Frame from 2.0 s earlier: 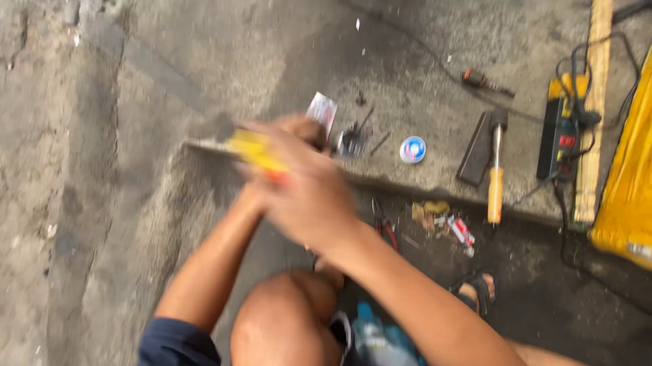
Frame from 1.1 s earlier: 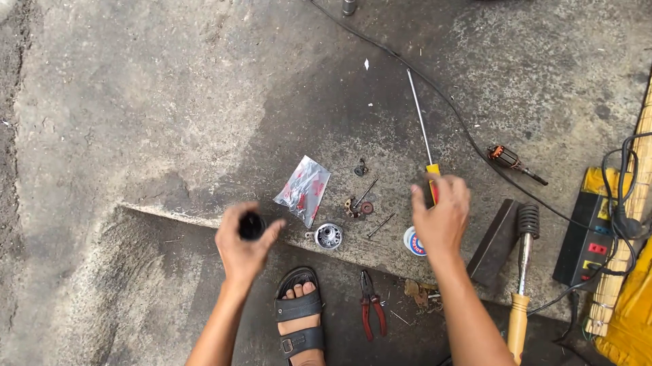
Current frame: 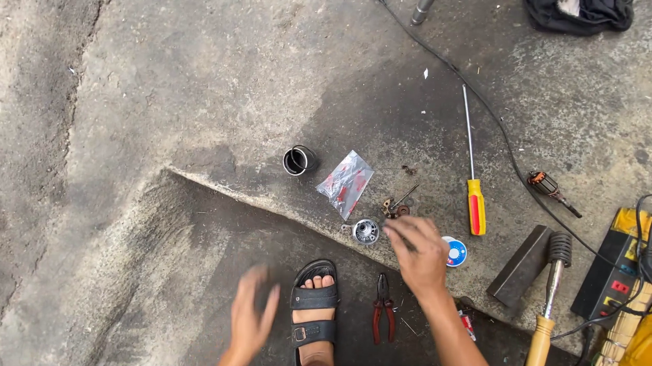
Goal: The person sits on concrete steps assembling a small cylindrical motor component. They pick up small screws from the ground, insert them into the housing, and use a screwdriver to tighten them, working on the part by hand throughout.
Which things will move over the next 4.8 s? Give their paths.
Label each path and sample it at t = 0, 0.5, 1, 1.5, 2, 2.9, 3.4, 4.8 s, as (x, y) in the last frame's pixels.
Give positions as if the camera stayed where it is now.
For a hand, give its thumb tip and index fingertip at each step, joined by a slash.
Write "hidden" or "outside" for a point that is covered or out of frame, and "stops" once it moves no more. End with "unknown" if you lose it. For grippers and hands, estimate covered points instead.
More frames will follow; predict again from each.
silver motor end cap: (366, 232) (366, 232) (366, 238) (353, 256) (367, 274) (373, 243) (372, 246) (381, 245)
left hand: (278, 291)/(267, 271) outside/(254, 354) (363, 253)/(364, 220) (350, 264)/(364, 242) (354, 275)/(366, 245) (375, 257)/(377, 227) (373, 256)/(375, 230) (374, 258)/(382, 226)
right hand: (386, 230)/(388, 223) (380, 258)/(382, 244) (382, 245)/(383, 230) (379, 248)/(364, 245) (378, 261)/(368, 254) (380, 247)/(380, 228) (383, 242)/(365, 207) (380, 265)/(381, 248)

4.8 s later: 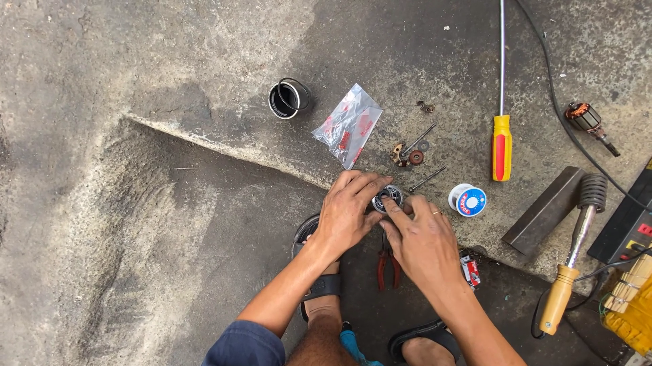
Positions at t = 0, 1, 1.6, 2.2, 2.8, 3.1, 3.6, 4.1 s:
right hand: (388, 222)/(388, 202) (388, 198)/(391, 180) (395, 193)/(395, 180) (391, 193)/(392, 185) (391, 198)/(399, 196) (390, 198)/(394, 194) (388, 197)/(395, 187) (390, 190)/(395, 181)

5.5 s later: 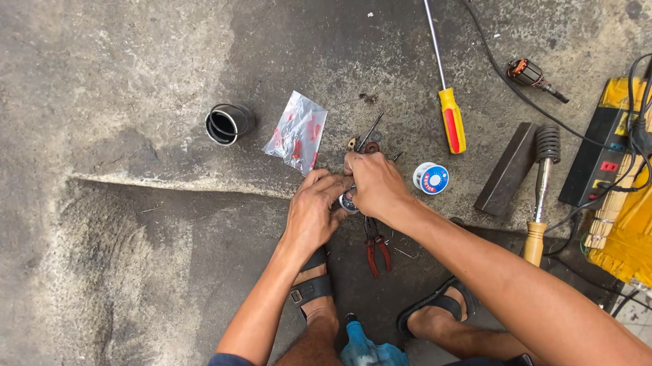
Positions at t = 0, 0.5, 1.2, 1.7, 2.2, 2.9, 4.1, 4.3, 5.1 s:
right hand: (351, 194)/(352, 177) (355, 197)/(351, 182) (356, 192)/(354, 182) (349, 193)/(346, 174) (354, 192)/(349, 168) (356, 194)/(351, 173) (353, 241)/(360, 231) (355, 243)/(356, 225) (372, 232)/(352, 216)

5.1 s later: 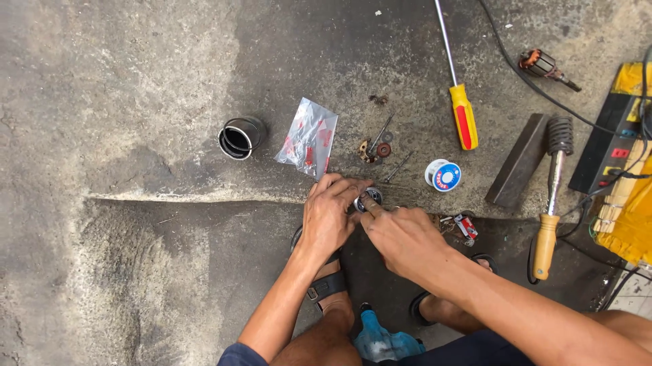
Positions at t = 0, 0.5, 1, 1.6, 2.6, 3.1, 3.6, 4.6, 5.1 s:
yellow and red screwdriver: (454, 79) (454, 79) (454, 79) (454, 79) (454, 79) (454, 79) (454, 79) (454, 79) (519, 69)
silver motor end cap: (368, 200) (366, 230) outside outside outside outside outside (398, 273) (349, 224)
left hand: (360, 216)/(369, 185) (379, 241)/(370, 209) outside unknown
right hand: (396, 235)/(375, 219) (422, 226)/(418, 221) (426, 340)/(408, 331) outside outside outside outside (465, 183)/(466, 158) (513, 124)/(550, 85)

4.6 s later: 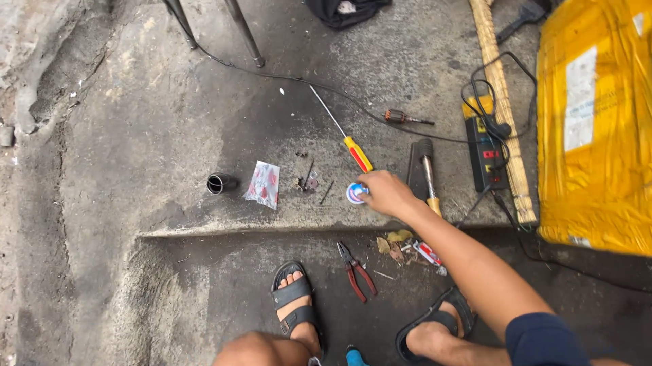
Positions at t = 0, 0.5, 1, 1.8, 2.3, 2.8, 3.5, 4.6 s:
yellow and red screwdriver: (344, 134) (346, 133) (335, 130) (284, 153) (283, 158) (284, 164) (266, 149) (302, 172)
silver motor end cap: (299, 228) (290, 226) (281, 212) (285, 196) (290, 197) (291, 199) stops
right hand: (362, 200)/(362, 189) (373, 163)/(380, 142) (369, 165)/(364, 164) (322, 177)/(317, 190) (316, 185)/(317, 197) (311, 188)/(320, 202) (305, 177)/(309, 187) (318, 195)/(319, 209)

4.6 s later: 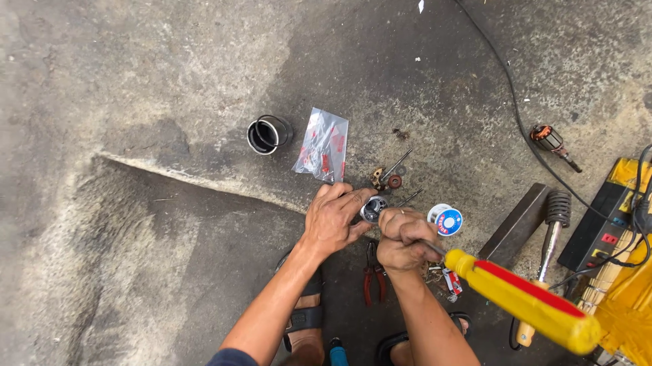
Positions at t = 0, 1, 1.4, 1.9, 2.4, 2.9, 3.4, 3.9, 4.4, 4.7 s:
yellow and red screwdriver: (464, 264) (523, 206) (510, 110) (457, 127) stops
silver motor end cap: (374, 208) (375, 211) (375, 219) (375, 225) stops
reddish-brown washer: (394, 181) (394, 181) (394, 181) (394, 187) (394, 194) (401, 195) (383, 277) (370, 269) (370, 261) (371, 261)
left hand: (371, 222)/(372, 192) (371, 223)/(372, 190) (366, 229)/(368, 196) (279, 330)/(270, 312) (202, 339)/(206, 314) (344, 264)/(343, 244) (374, 279)/(373, 260) (361, 271)/(354, 262) (359, 268)/(354, 259) (367, 274)/(366, 260)
right hand: (436, 259)/(405, 244) (491, 205)/(451, 206) (488, 145)/(485, 143) (391, 187)/(386, 177) (387, 197)/(390, 188) (393, 197)/(395, 189) (376, 275)/(378, 259) (371, 272)/(375, 262) (371, 260)/(373, 245) (372, 261)/(373, 248)

